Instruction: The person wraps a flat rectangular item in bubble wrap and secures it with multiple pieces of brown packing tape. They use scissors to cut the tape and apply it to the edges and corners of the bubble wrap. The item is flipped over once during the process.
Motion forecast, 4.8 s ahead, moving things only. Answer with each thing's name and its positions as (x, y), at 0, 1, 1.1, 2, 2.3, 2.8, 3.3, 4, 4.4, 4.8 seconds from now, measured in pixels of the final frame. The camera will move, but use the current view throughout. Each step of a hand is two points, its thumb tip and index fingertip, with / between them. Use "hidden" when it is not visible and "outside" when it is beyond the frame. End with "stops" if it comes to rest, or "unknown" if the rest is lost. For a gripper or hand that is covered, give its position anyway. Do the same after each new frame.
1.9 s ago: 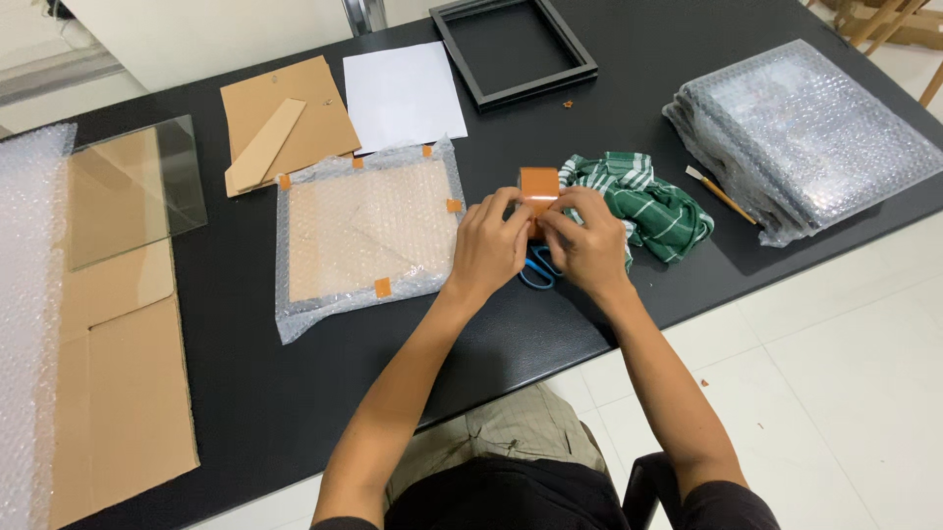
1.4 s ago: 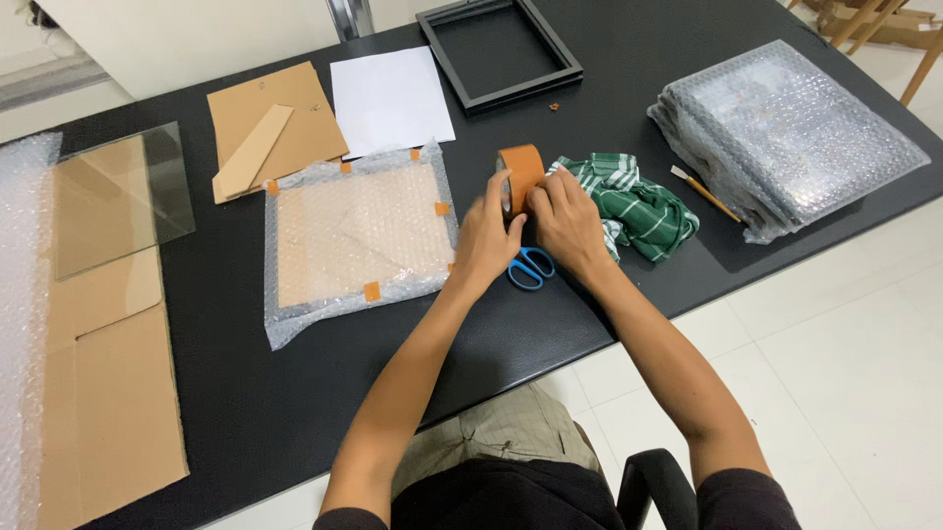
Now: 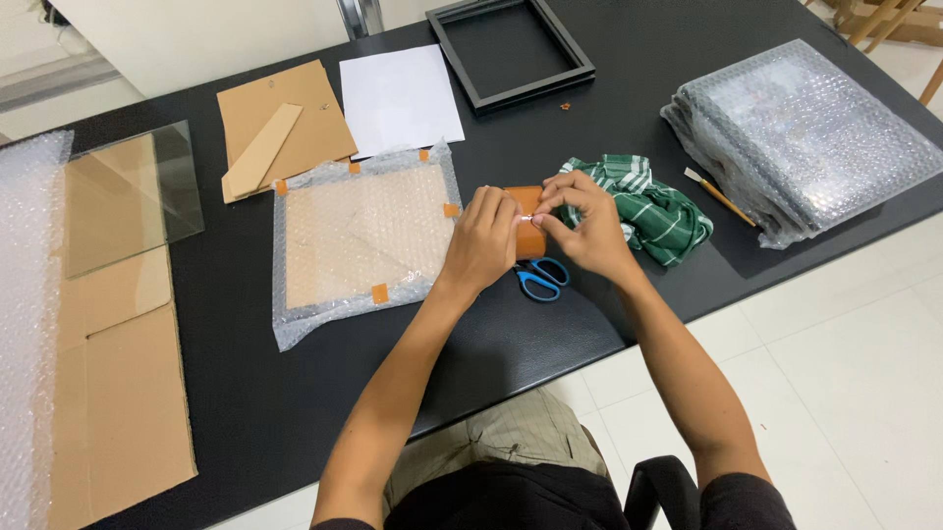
blue-handled scissors: (533, 275) (533, 275) (533, 275) (628, 240) (595, 224) (586, 218) (584, 218) (584, 220) (584, 217) (615, 207)
left hand: (521, 211)/(515, 221) (529, 204)/(528, 208) (529, 203)/(525, 203) (526, 233)/(523, 205) (526, 236)/(526, 208) (527, 237)/(528, 212) (526, 239)/(527, 212) (528, 239)/(527, 213) (527, 241)/(527, 211) (523, 240)/(522, 199)
right hand: (532, 216)/(536, 214) (549, 203)/(555, 181) (566, 223)/(569, 220) (643, 268)/(639, 221) (608, 241)/(601, 201) (597, 233)/(589, 193) (602, 225)/(591, 198) (601, 230)/(590, 198) (603, 226)/(589, 196) (627, 220)/(624, 188)

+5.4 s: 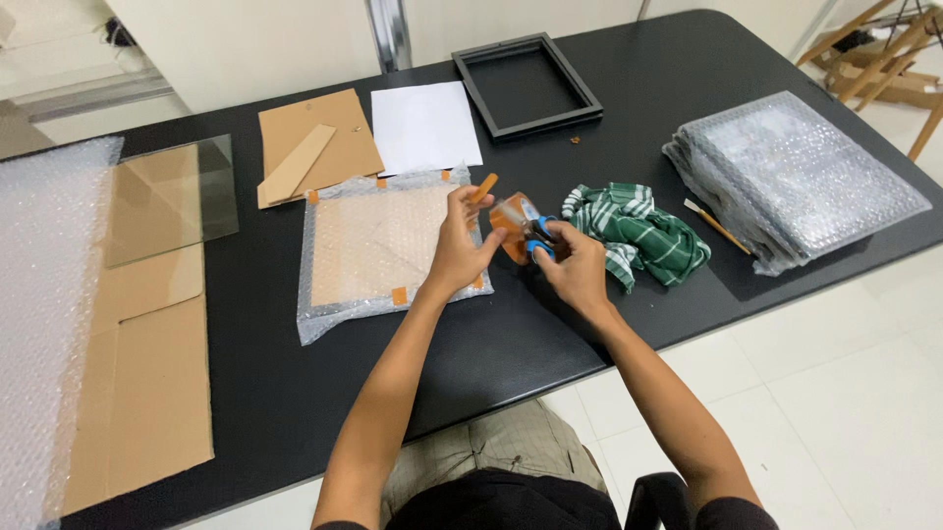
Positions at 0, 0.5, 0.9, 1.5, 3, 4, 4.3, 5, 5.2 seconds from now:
blue-handled scissors: (533, 234) (528, 239) (505, 263) (508, 270) (514, 273) (532, 286) (561, 303) (573, 293) (573, 293)
small cut piece of brown tape: (483, 188) (449, 212) (446, 214) (461, 231) (476, 239) (490, 210) (487, 202) (470, 238) (455, 229)
small cut piece of brown tape: hidden hidden hidden hidden (484, 230) (503, 244) stops
left hand: (507, 231)/(479, 192) (441, 227)/(441, 215) (439, 229)/(440, 220) (461, 243)/(462, 234) (469, 249)/(472, 241) (504, 238)/(490, 209) (494, 229)/(488, 202) (458, 259)/(471, 229) (413, 264)/(405, 221)
right hand: (539, 248)/(542, 227) (535, 247)/(536, 231) (507, 285)/(498, 278) (513, 285)/(505, 281) (518, 289)/(509, 282) (543, 302)/(541, 298) (577, 316)/(577, 297) (475, 236)/(475, 230) (464, 229)/(464, 227)

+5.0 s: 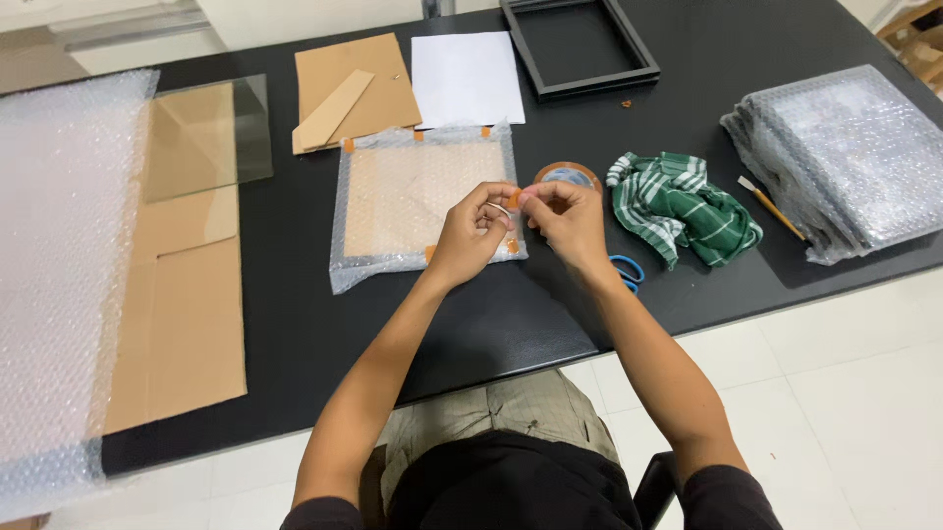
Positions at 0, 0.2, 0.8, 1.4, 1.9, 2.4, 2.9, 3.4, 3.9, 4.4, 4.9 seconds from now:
bubble-wrapped framed husky picture: (427, 202) (427, 202) (427, 202) (427, 202) (427, 202) (427, 202) (427, 202) (427, 202) (427, 202) (418, 205) (412, 216)
small cut piece of brown tape: (514, 200) (496, 191) hidden hidden hidden (334, 273) (334, 267) (331, 267) (340, 276) (349, 286) (349, 286)
left hand: (500, 221)/(516, 190) (453, 223)/(448, 177) (350, 280)/(340, 266) (334, 280)/(336, 259) (335, 275)/(336, 276) (332, 273)/(336, 276) (337, 268)/(340, 278) (338, 271)/(315, 226) (342, 269)/(334, 246) (330, 222)/(326, 224) (326, 240)/(328, 246)
right hand: (519, 198)/(520, 192) (508, 189)/(508, 187) (370, 278)/(359, 250) (360, 277)/(345, 252) (359, 271)/(342, 244) (358, 264)/(351, 266) (354, 266)/(357, 264) (348, 265)/(356, 255) (342, 273)/(340, 271) (492, 179)/(509, 178) (489, 182)/(500, 182)

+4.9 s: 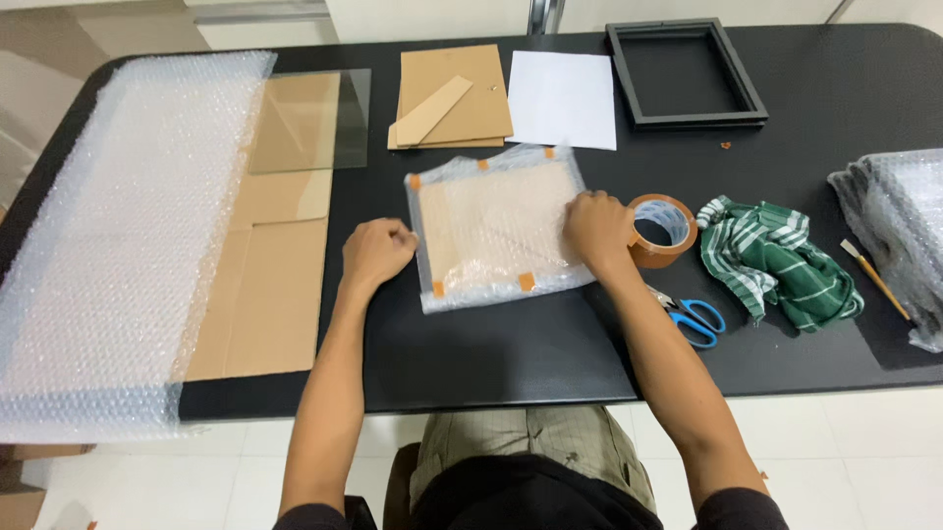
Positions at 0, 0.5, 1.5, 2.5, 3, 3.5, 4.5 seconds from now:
bubble-wrapped framed husky picture: (498, 228) (497, 234) (497, 234) (497, 234) (494, 220) (517, 199) (496, 239)
left hand: (411, 238)/(410, 243) (479, 220)/(467, 187) (479, 197)/(458, 160) (476, 268)/(472, 233) (408, 241)/(404, 230) (394, 223)/(393, 222) (487, 210)/(480, 180)
right hand: (575, 206)/(586, 207) (517, 194)/(532, 168) (496, 184)/(523, 140) (528, 240)/(550, 192) (563, 163)/(580, 184) (663, 159)/(605, 164) (505, 205)/(522, 168)

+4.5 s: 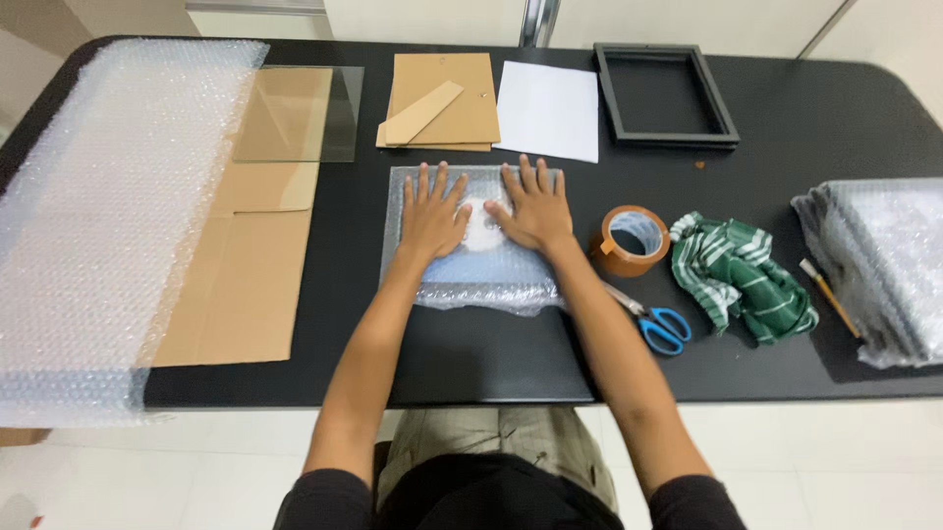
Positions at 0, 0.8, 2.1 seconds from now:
left hand: (468, 208)/(463, 178) (395, 283)/(399, 218) (337, 201)/(351, 183)
right hand: (486, 203)/(505, 170) (506, 226)/(539, 222) (563, 197)/(558, 177)

